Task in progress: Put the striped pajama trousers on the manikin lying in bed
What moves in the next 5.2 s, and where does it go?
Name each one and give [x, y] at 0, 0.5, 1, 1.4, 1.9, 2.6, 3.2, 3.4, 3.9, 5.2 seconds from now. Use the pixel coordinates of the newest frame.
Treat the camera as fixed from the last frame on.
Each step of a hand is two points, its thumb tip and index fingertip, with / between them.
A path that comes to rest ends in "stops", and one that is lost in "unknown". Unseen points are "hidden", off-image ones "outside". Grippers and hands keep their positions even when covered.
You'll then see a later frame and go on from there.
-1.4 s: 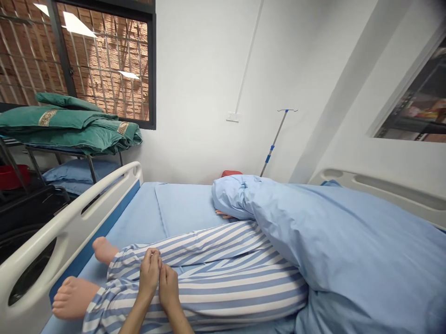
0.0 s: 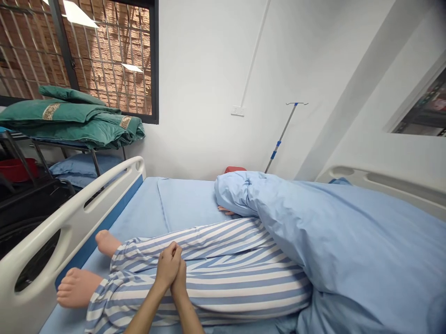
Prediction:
left hand: [176, 247]/[175, 256] [169, 257]/[171, 266] unknown
right hand: [173, 254]/[165, 259] [175, 253]/[169, 263] [177, 256]/[172, 269] [183, 254]/[176, 266] [183, 254]/[181, 267] [187, 257]/[183, 269] [195, 252]/[191, 269] [195, 252]/[193, 269] [194, 251]/[195, 270] [204, 253]/[201, 268]

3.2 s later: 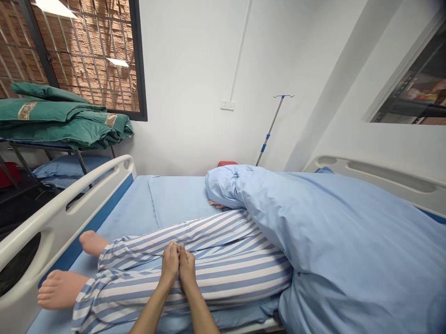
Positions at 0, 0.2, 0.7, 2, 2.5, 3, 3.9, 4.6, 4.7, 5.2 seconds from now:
left hand: [175, 246]/[176, 254] [175, 250]/[177, 257] [175, 250]/[177, 258] [186, 250]/[189, 260] [189, 251]/[189, 265] [198, 249]/[198, 260] [201, 252]/[199, 265] [210, 251]/[212, 260] [210, 251]/[212, 259] [213, 254]/[213, 264]
right hand: [182, 246]/[178, 262] [182, 245]/[180, 262] [180, 245]/[182, 263] [191, 246]/[188, 260] [197, 249]/[194, 263] [201, 248]/[200, 262] [211, 250]/[208, 263] [214, 248]/[211, 259] [214, 247]/[211, 260] [220, 249]/[216, 261]

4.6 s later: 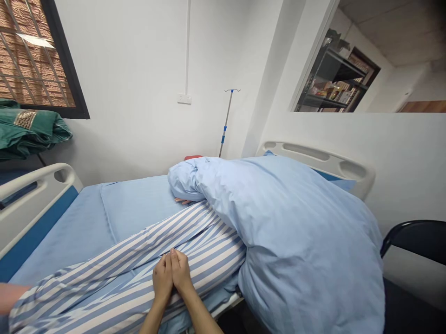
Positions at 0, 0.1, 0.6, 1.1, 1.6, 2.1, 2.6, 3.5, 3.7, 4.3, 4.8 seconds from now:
left hand: [168, 256]/[172, 264] [168, 256]/[172, 263] [171, 258]/[173, 268] [184, 243]/[183, 255] [180, 250]/[184, 258] [181, 250]/[184, 260] [186, 245]/[185, 256] [187, 247]/[188, 259] [187, 247]/[189, 259] stops
right hand: [171, 251]/[169, 264] [170, 251]/[168, 265] [177, 251]/[175, 264] [188, 242]/[184, 254] [184, 245]/[184, 258] [186, 243]/[185, 256] [188, 242]/[186, 254] [189, 238]/[188, 252] [192, 238]/[190, 249] stops

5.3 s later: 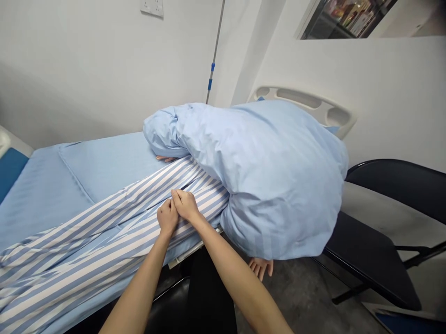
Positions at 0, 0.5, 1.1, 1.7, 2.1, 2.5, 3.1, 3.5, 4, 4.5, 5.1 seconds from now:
left hand: [172, 200]/[175, 209] [174, 200]/[175, 210] [181, 195]/[182, 205] [180, 196]/[181, 206] [182, 196]/[183, 205] [185, 180]/[187, 190] [188, 189]/[192, 196] [191, 190]/[194, 197] [199, 176]/[200, 186] [199, 186]/[202, 190] [200, 192]/[205, 197]
right hand: [173, 191]/[174, 201] [177, 192]/[178, 200] [185, 187]/[186, 199] [184, 182]/[187, 194] [186, 185]/[189, 197] [193, 182]/[192, 193] [191, 179]/[194, 191] [197, 180]/[200, 190] [203, 177]/[201, 186] stops

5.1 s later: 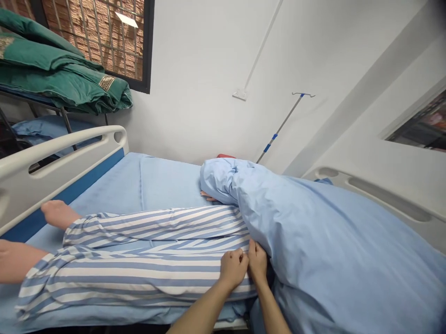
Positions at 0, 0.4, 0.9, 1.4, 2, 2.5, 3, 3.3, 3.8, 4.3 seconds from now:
right hand: [251, 239]/[248, 248] [250, 241]/[246, 248] [247, 241]/[245, 249] [246, 244]/[247, 255] [247, 243]/[247, 253] [248, 243]/[247, 253] [248, 242]/[248, 253] [246, 241]/[246, 254] [180, 226]/[184, 228] [50, 229]/[63, 205]

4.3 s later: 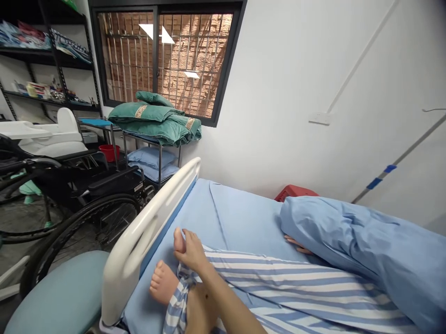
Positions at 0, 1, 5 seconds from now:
manikin's right leg: [180, 243] [181, 246] outside
blue and white striped pajama trousers: [275, 302] [275, 298] outside
left hand: [198, 276]/[200, 289] [162, 267]/[169, 273] outside
right hand: [177, 254]/[182, 231] [180, 264]/[188, 250] outside

